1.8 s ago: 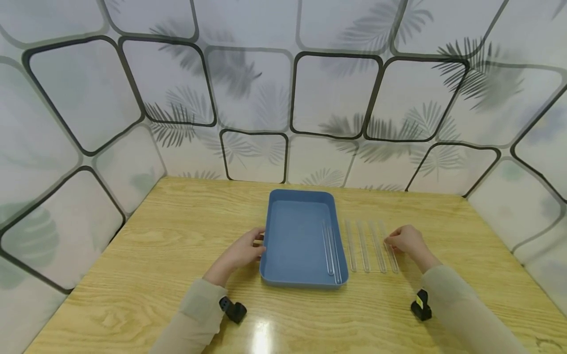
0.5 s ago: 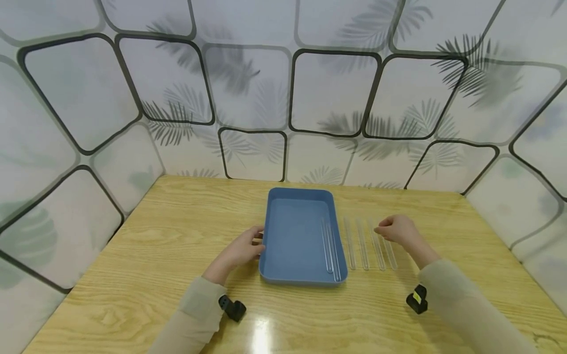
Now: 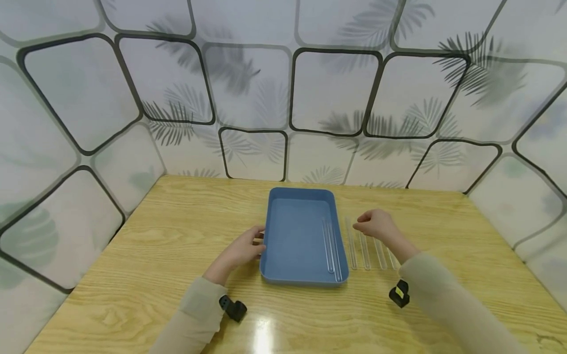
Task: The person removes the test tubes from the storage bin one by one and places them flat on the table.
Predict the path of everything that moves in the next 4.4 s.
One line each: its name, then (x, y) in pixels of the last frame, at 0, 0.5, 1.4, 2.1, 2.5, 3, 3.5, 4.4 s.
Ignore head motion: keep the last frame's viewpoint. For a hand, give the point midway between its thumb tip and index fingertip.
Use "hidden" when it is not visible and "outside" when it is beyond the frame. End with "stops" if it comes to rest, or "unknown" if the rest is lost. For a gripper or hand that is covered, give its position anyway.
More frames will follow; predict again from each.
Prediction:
clear glass test tube: (328, 246) (328, 246) (328, 246) (326, 246) (321, 246) (316, 243) (315, 244) (312, 227)
right hand: (356, 223) (342, 221) (329, 236) (326, 242) (322, 243) (318, 241) (312, 241) (310, 226)

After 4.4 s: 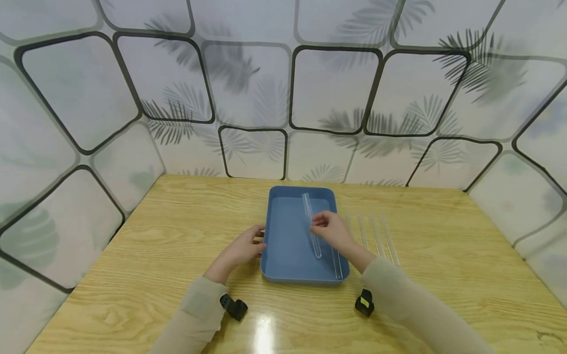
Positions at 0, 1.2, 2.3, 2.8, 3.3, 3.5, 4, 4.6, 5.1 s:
clear glass test tube: (312, 225) (322, 226) (331, 231) (350, 232) (379, 232) (388, 233) (405, 234) stops
right hand: (310, 224) (321, 224) (330, 230) (352, 230) (378, 228) (387, 228) (401, 229) (404, 233) (402, 234)

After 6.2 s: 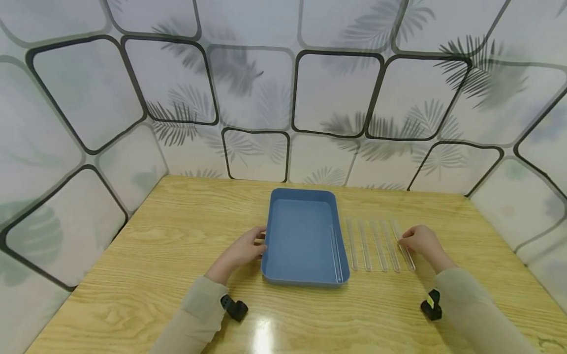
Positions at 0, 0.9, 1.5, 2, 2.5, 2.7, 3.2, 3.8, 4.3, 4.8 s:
right hand: (402, 241) (402, 242) (403, 241) (403, 241) (401, 234) (394, 233) (370, 233) (352, 233) (338, 235) (333, 238)

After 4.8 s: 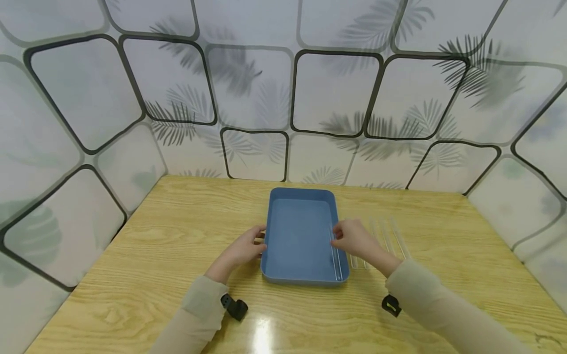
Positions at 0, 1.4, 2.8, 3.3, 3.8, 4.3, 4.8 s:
clear glass test tube: (336, 253) (327, 254) (319, 247) (318, 241) (319, 236) (331, 234) (348, 233)
right hand: (332, 238) (324, 252) (317, 242) (315, 235) (319, 230) (330, 230) (347, 230)

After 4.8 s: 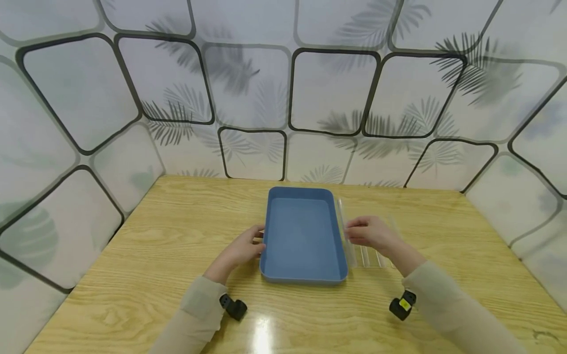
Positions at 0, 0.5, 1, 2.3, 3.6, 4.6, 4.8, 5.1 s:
clear glass test tube: (346, 232) (366, 231) (389, 233) (413, 235) (413, 242) stops
right hand: (345, 229) (363, 228) (386, 228) (410, 231) (411, 238) stops

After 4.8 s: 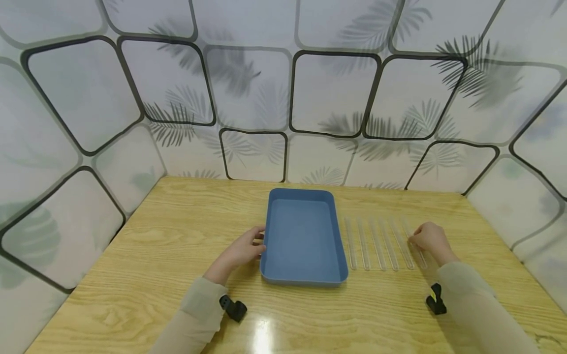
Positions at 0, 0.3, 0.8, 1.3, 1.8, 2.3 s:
right hand: (412, 242) (412, 241) (414, 241) (411, 229) (390, 221) (364, 222)

